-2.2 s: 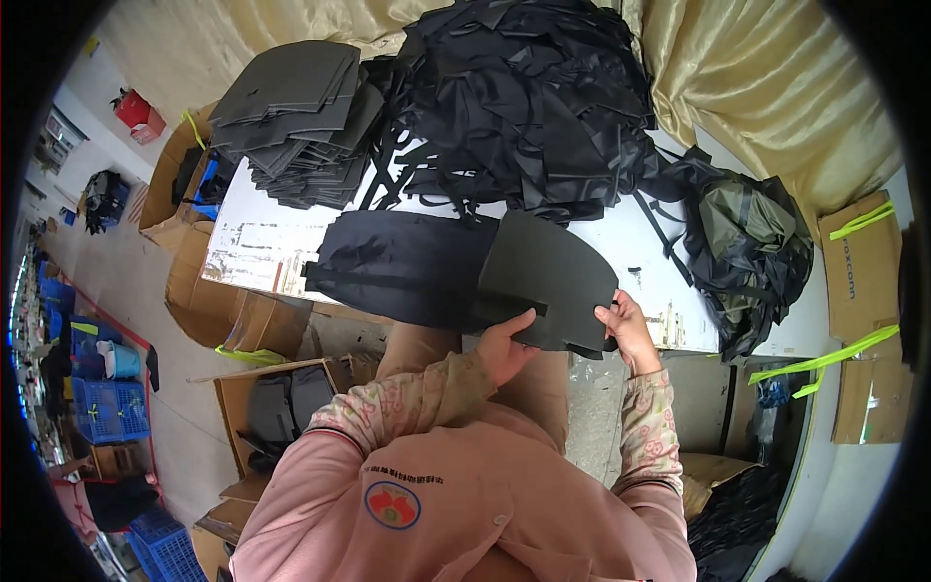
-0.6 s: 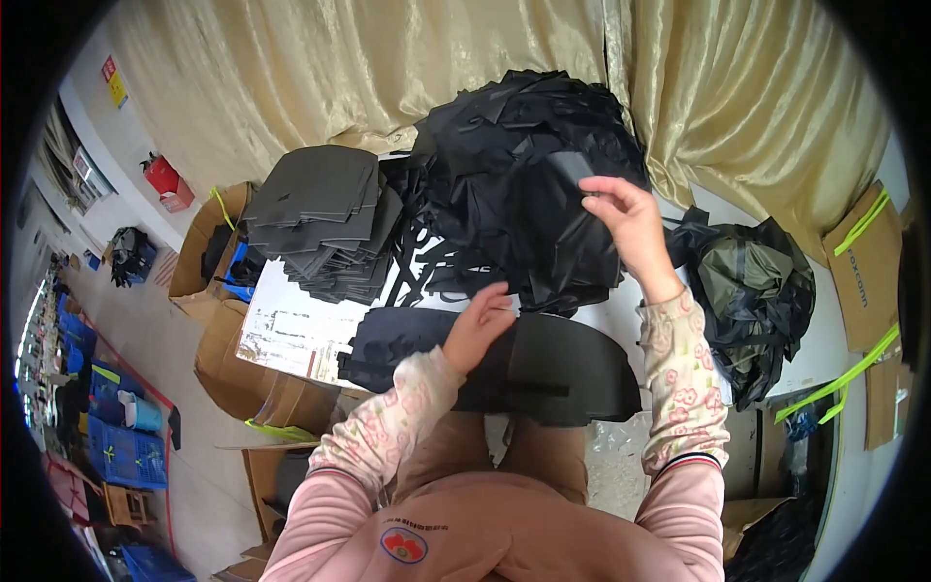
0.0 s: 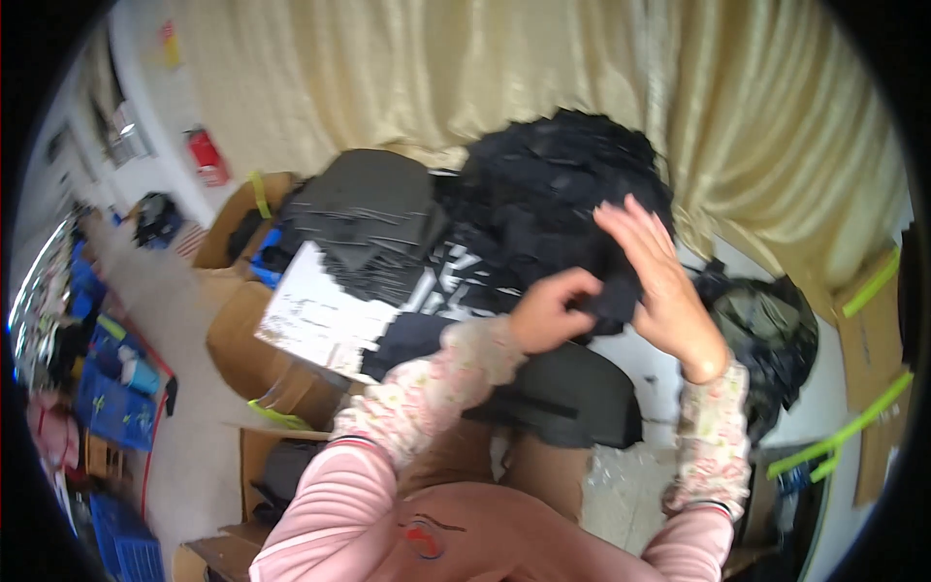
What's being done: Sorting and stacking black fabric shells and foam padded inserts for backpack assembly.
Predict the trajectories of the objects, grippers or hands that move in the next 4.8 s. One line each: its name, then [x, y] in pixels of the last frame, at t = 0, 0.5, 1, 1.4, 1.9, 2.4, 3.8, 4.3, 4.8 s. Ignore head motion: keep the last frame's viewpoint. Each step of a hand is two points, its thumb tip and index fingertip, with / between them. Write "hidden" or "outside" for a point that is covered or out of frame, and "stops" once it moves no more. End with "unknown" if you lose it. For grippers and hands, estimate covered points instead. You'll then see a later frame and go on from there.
black fabric shell with strap: [589, 269] [656, 230] [609, 281] [528, 338] [515, 381] [503, 376] [526, 387] [518, 412] [482, 382]
gray foam insert: [367, 183] [367, 183] [367, 183] [367, 183] [367, 183] [367, 183] [536, 319] [564, 350] [561, 363]
left hand: [599, 317]/[606, 298] [616, 329]/[614, 307] [463, 295]/[460, 282] [368, 335]/[383, 321] [415, 381]/[427, 372] [384, 343]/[398, 334] [485, 356]/[500, 320] [486, 362]/[523, 340] [395, 315]/[396, 295]

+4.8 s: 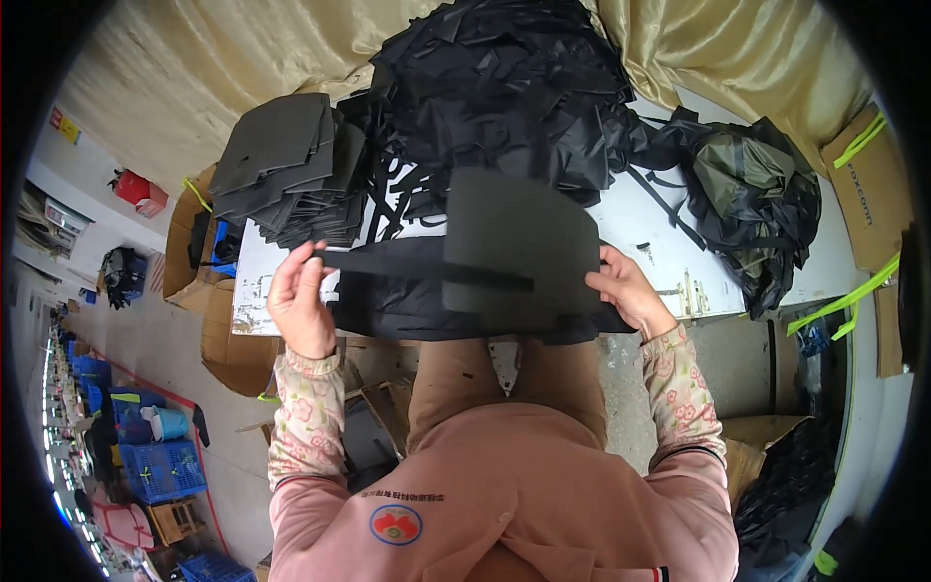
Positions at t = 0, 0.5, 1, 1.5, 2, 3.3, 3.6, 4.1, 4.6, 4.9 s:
black fabric shell with strap: [429, 303] [472, 285] [472, 285] [472, 285] [472, 285] [472, 285] [472, 285] hidden hidden hidden
gray foam insert: [519, 250] [564, 281] [557, 275] [558, 274] [562, 280] [564, 288] [564, 288] hidden hidden hidden
black fabric shell with strap: hidden hidden hidden hidden hidden [579, 123] [516, 203] [483, 283] [461, 286] [467, 282]
left hand: [315, 268]/[309, 246] [375, 313]/[369, 309] [547, 308]/[557, 302] [553, 320]/[559, 307] [550, 360]/[564, 363] [478, 233]/[470, 212] [353, 250]/[352, 240] [354, 318]/[361, 302] [323, 292]/[334, 281] [375, 265]/[396, 244]
right hand: [588, 278]/[584, 259] [615, 292]/[617, 279] [613, 295]/[617, 279] [612, 298]/[621, 278] [617, 299]/[624, 281] [659, 99]/[650, 92] [683, 239]/[677, 246] [610, 322]/[623, 291] [548, 364]/[535, 311] [407, 279]/[391, 237]

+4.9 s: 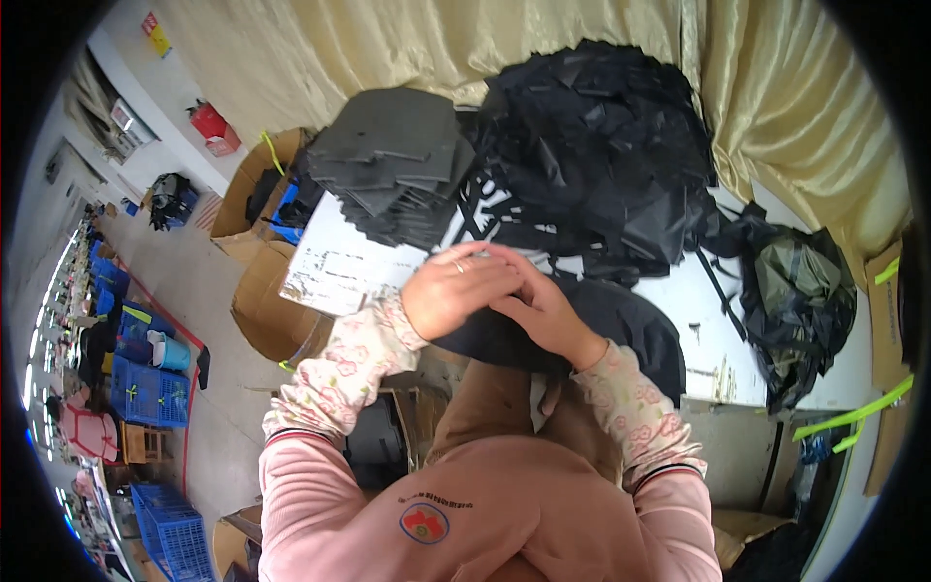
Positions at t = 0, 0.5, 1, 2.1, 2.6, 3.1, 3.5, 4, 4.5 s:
black fabric shell with strap: [560, 323] [525, 320] [550, 334] [537, 355] [540, 321] stops
gray foam insert: [386, 125] [394, 126] [554, 216] [614, 276] [631, 346] [624, 344] [625, 343] [632, 337] [638, 356]
left hand: [478, 282]/[506, 269] [363, 170]/[361, 139] [503, 284]/[515, 253] [509, 318]/[551, 278] [359, 275]/[349, 261] [591, 393]/[607, 405] [604, 374]/[611, 363] [595, 438]/[610, 421] [591, 400]/[610, 365]
right hand: [504, 304]/[499, 260] [525, 301]/[518, 292] [534, 281]/[539, 283] [645, 329]/[636, 281] [657, 374]/[663, 362] [669, 370]/[669, 356] [662, 374]/[668, 358] [677, 360]/[690, 346] [668, 250]/[682, 244]

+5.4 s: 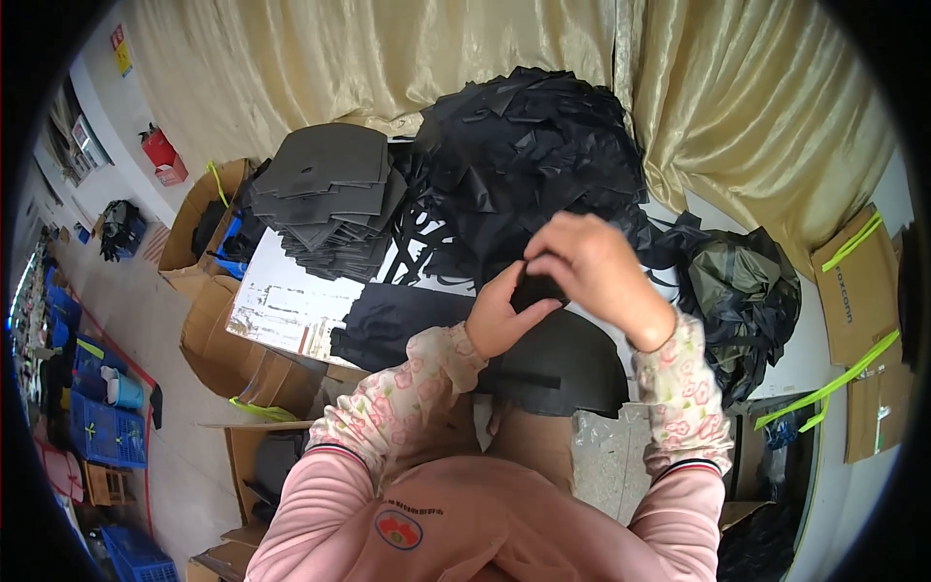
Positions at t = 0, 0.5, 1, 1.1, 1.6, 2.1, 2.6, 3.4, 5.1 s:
black fabric shell with strap: [531, 262] [584, 217] [499, 315] [497, 341] [483, 346] [467, 349] [464, 340] [459, 343] [477, 347]
gray foam insert: [324, 159] [324, 159] [324, 159] [324, 159] [324, 159] [324, 159] [324, 159] [327, 159] [557, 359]
left hand: [554, 307]/[545, 275] [473, 298]/[471, 282] [338, 322]/[354, 306] [352, 337]/[368, 322] [377, 356]/[380, 344] [378, 368]/[375, 352] [376, 343]/[378, 323] [302, 197]/[303, 173] [446, 388]/[458, 392]
right hand: [545, 263]/[543, 248] [734, 112]/[728, 106] [660, 342]/[650, 356] [641, 364]/[633, 377] [540, 424]/[540, 375] [542, 430]/[540, 379] [531, 403]/[531, 356] [465, 345]/[460, 339] [606, 384]/[608, 376]

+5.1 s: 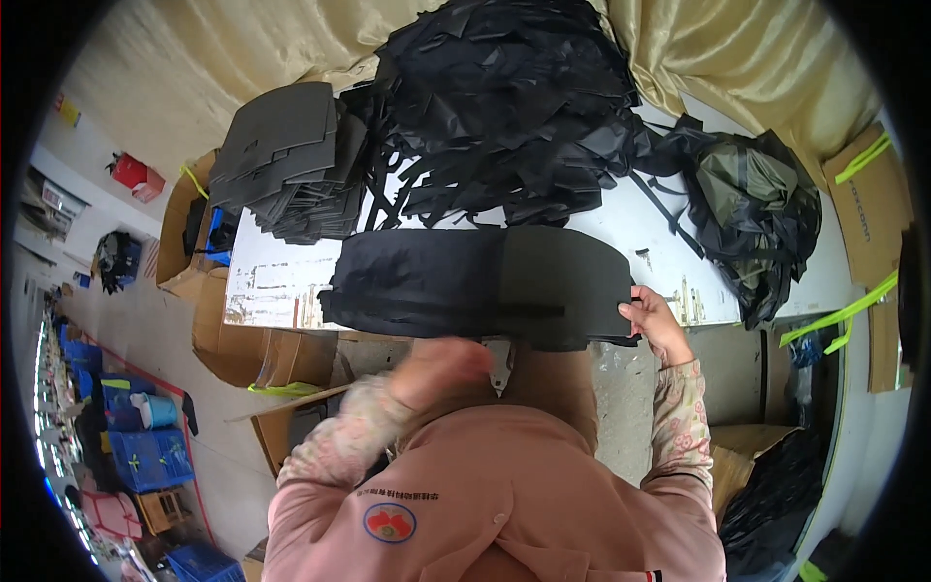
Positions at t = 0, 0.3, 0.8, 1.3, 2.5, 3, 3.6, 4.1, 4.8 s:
gray foam insert: [564, 285] [563, 285] [561, 287] [573, 288] [556, 310] [556, 310] [556, 310] [556, 310] hidden
black fabric shell with strap: hidden hidden hidden hidden [520, 114] [528, 135] [554, 206] [488, 214] [482, 281]
left hand: [442, 335]/[458, 337] [538, 315]/[553, 315] [544, 323]/[550, 312] [562, 399]/[574, 378] [456, 129]/[500, 130] [505, 166]/[508, 143] [504, 245]/[524, 212] [341, 240]/[344, 226] [353, 304]/[357, 288]
right hand: [621, 310]/[622, 300] [623, 310]/[623, 300] [615, 317]/[624, 306] [635, 309]/[642, 300] [577, 28]/[564, 25] [625, 156]/[616, 149] [604, 112]/[571, 103] [676, 228]/[670, 221] [567, 374]/[553, 319]

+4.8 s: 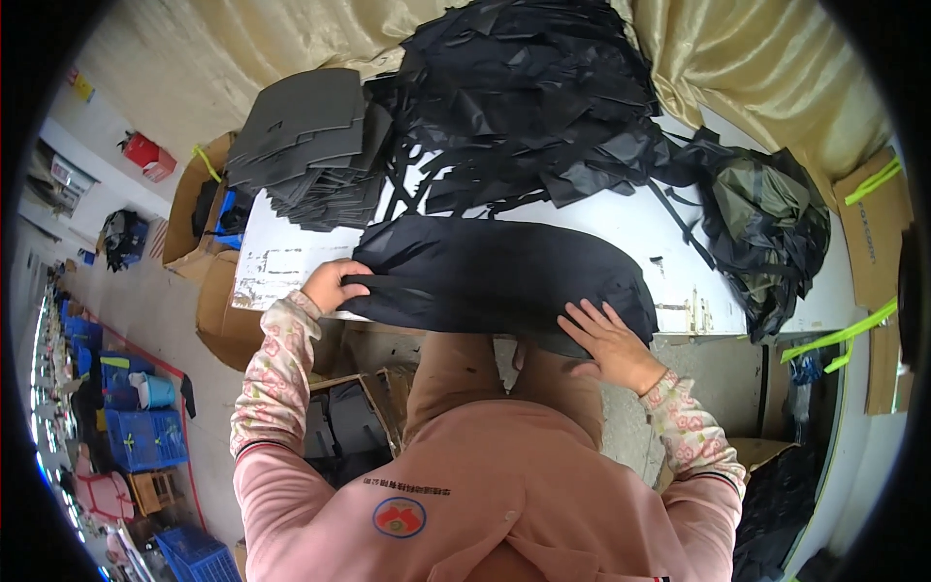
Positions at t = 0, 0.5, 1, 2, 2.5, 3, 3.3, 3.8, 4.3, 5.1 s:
black fabric shell with strap: [498, 278] [475, 277] [457, 277] [476, 281] [489, 290] [509, 308] [509, 308] [424, 262] [491, 275] [486, 278]
gray foam insert: [298, 112] [298, 112] [301, 109] [266, 83] [508, 167] [528, 201] [553, 265] [549, 278] [586, 287] [582, 284]
left hand: [366, 294]/[370, 279] [397, 281]/[403, 247] [292, 164]/[280, 132] [263, 141]/[246, 97] [449, 222]/[462, 190] [460, 274]/[490, 208] [315, 229]/[309, 205] [496, 299]/[497, 275] [360, 280]/[351, 279] [560, 309]/[567, 303]
right hand: [577, 375]/[566, 320] [457, 294]/[444, 235] [445, 263]/[438, 257] [476, 258]/[473, 259] [474, 223]/[476, 221] [597, 254]/[585, 222] [614, 299]/[612, 285] [606, 301]/[605, 283] [638, 311]/[639, 300] [638, 316]/[637, 305]

